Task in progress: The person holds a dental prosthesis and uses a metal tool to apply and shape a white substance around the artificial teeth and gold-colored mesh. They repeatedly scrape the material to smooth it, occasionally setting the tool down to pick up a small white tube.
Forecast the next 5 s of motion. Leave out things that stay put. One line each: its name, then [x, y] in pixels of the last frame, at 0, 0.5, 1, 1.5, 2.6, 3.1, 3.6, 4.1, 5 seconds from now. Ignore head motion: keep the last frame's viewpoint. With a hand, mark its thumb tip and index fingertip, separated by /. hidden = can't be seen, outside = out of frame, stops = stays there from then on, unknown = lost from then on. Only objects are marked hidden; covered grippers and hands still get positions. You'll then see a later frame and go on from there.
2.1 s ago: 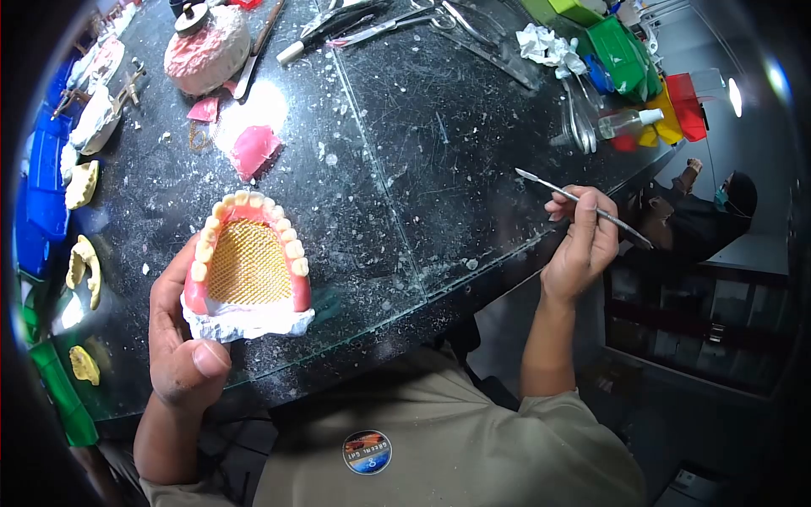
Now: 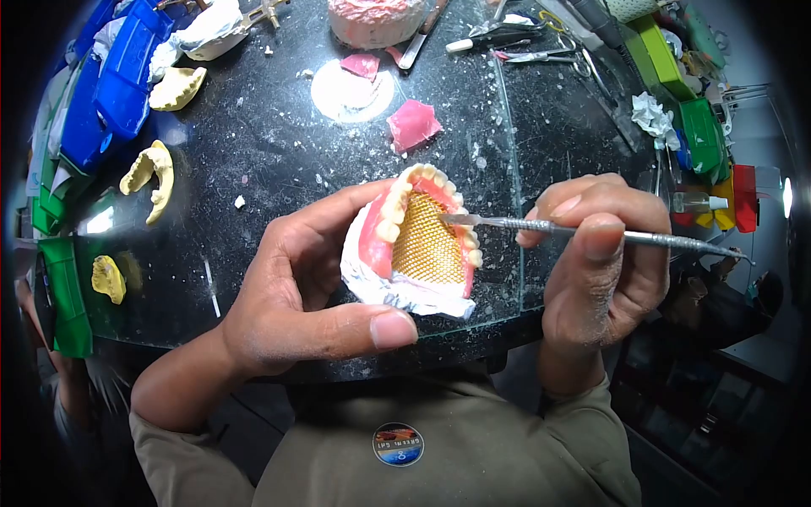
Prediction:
metal wax carving tool: hidden [648, 234] [657, 273] [655, 272] [634, 271] [600, 241] [600, 240] [666, 244] [651, 271]
left hand: [415, 336]/[417, 192] [412, 331]/[412, 192] [401, 327]/[393, 180] [407, 332]/[390, 181] [432, 349]/[424, 194] [415, 337]/[422, 193] [413, 338]/[425, 191] [407, 333]/[415, 191] [402, 335]/[394, 182]

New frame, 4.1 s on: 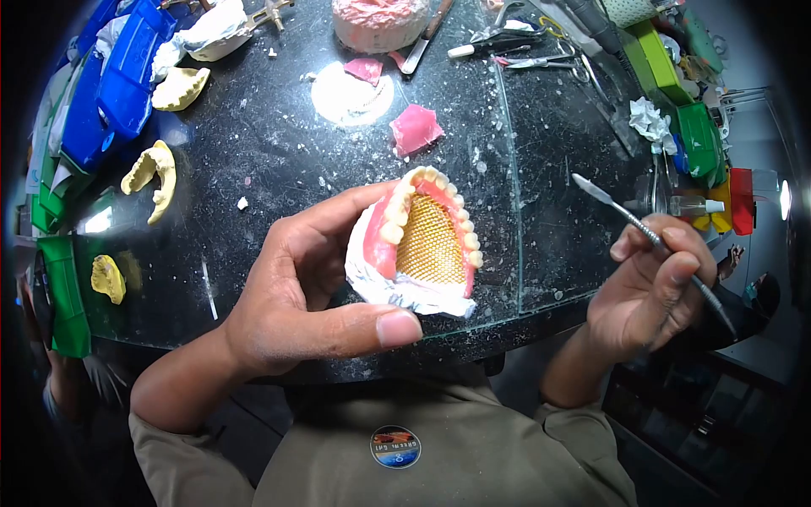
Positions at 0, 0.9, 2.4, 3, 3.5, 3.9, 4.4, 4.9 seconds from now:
metal wax carving tool: [661, 246] [647, 274] [649, 280] [646, 275] [657, 265] [596, 227] [592, 221] [590, 220]
left hand: [412, 332]/[417, 194] [407, 334]/[397, 185] unknown
right hand: [687, 273]/[674, 228] [651, 267]/[643, 258] [656, 282]/[648, 272] [654, 272]/[644, 263] [686, 272]/[659, 250] [623, 226]/[579, 198] [603, 221]/[573, 194] [603, 221]/[570, 195]

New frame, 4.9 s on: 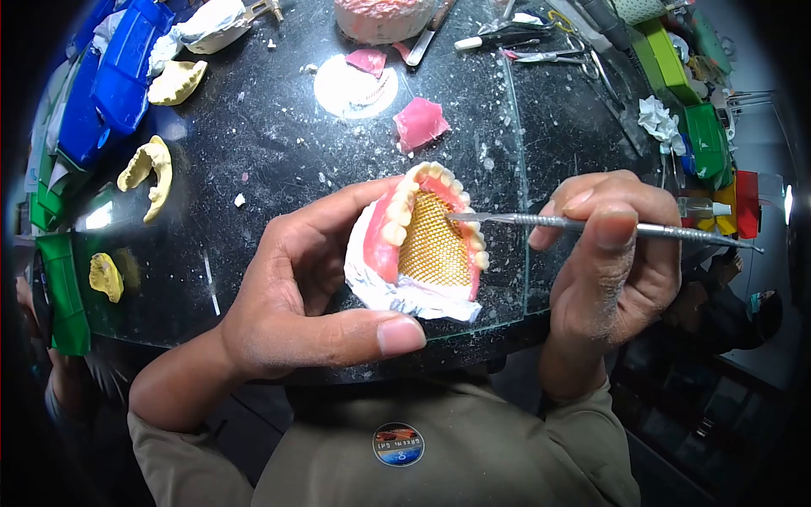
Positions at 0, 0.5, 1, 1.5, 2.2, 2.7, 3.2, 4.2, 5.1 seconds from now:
metal wax carving tool: [608, 227] [609, 228] [630, 248] [631, 251] [660, 273] [657, 272] [660, 269] [601, 239] [610, 243]
right hand: [623, 229]/[586, 198] [631, 232]/[590, 200] [681, 264]/[644, 221] [685, 272]/[645, 226] [667, 270]/[658, 261] [665, 269]/[655, 260] [674, 271]/[660, 257] [606, 242]/[578, 210] unknown

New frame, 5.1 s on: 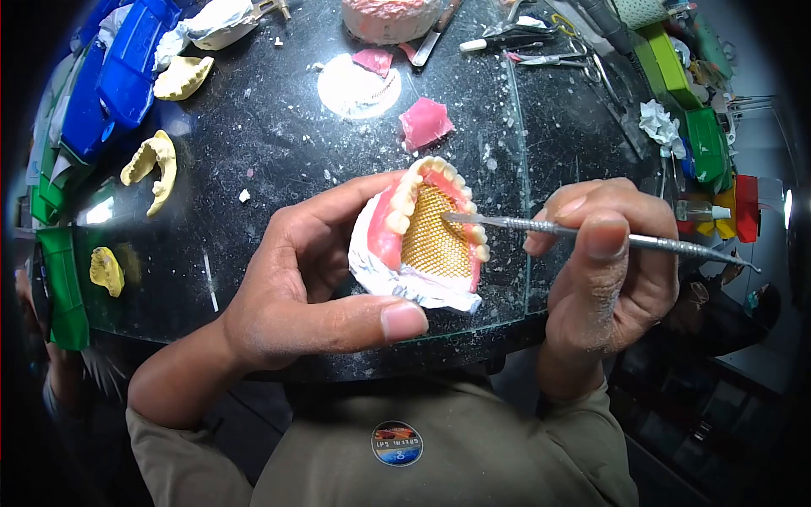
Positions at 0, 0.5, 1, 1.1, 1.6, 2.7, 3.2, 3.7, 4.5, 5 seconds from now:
metal wax carving tool: [613, 241] [617, 243] [667, 269] [658, 275] [659, 276] [614, 253] [607, 245] [606, 245] [614, 244] [620, 249]
left hand: [417, 323]/[427, 187] [422, 321]/[426, 185] [418, 318]/[411, 176] [414, 318]/[404, 174] [423, 322]/[399, 175] [427, 333]/[433, 189] [426, 331]/[431, 189] [424, 327]/[433, 191] [426, 331]/[432, 189] [424, 327]/[426, 185]

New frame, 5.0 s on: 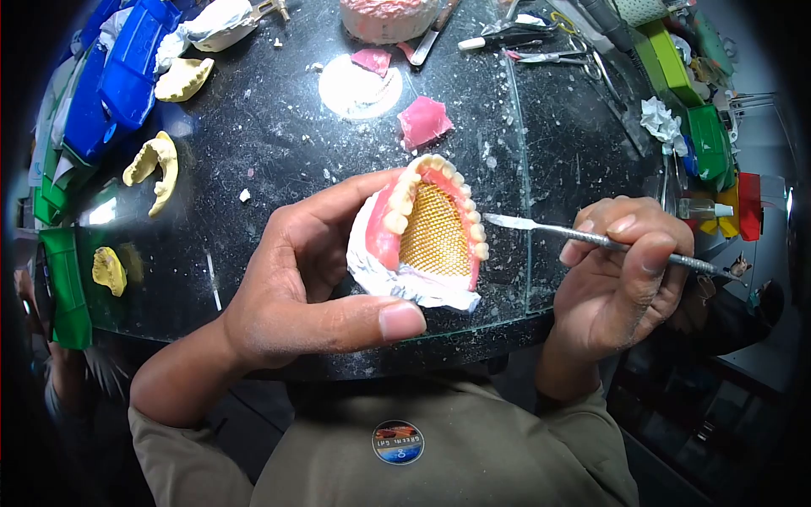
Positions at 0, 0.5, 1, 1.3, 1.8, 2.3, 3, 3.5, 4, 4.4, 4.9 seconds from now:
metal wax carving tool: [618, 246] [621, 249] [622, 250] [622, 251] [667, 273] [657, 277] [637, 244] [609, 228] stops
left hand: [419, 323]/[425, 183] [418, 319]/[424, 182] [417, 326]/[426, 185] [412, 322]/[424, 184] [410, 316]/[408, 171] [427, 317]/[395, 175] [427, 323]/[424, 182] [423, 324]/[431, 183] unknown
right hand: [660, 260]/[633, 222] [658, 264]/[635, 223] [662, 268]/[635, 225] [659, 266]/[636, 225] [678, 274]/[667, 260] [665, 273]/[655, 264] [688, 263]/[655, 226] [626, 233]/[591, 203] unknown

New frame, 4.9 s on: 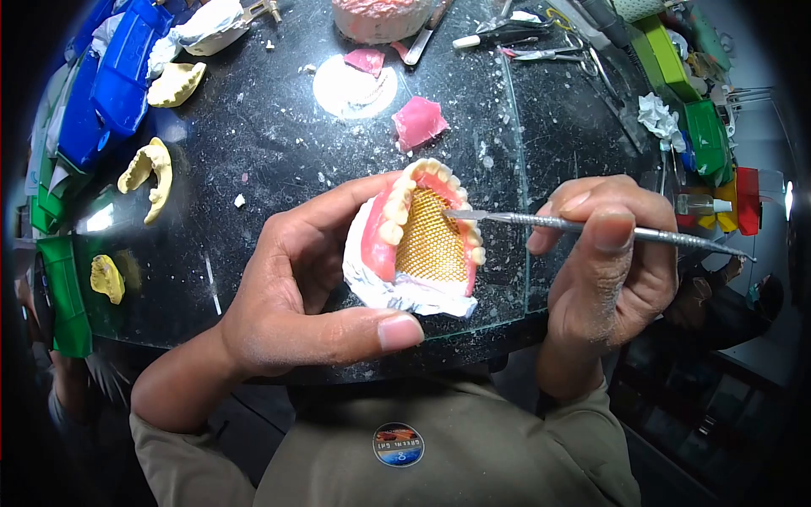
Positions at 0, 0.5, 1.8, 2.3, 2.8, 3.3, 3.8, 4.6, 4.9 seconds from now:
metal wax carving tool: [603, 231] [625, 238] [655, 274] [653, 272] [650, 273] [600, 249] [601, 245] [602, 240] [615, 239]
right hand: [620, 234]/[582, 204] [667, 252]/[639, 212] [662, 272]/[653, 260] [664, 271]/[652, 259] [695, 293]/[661, 258] [625, 262]/[580, 216] unknown

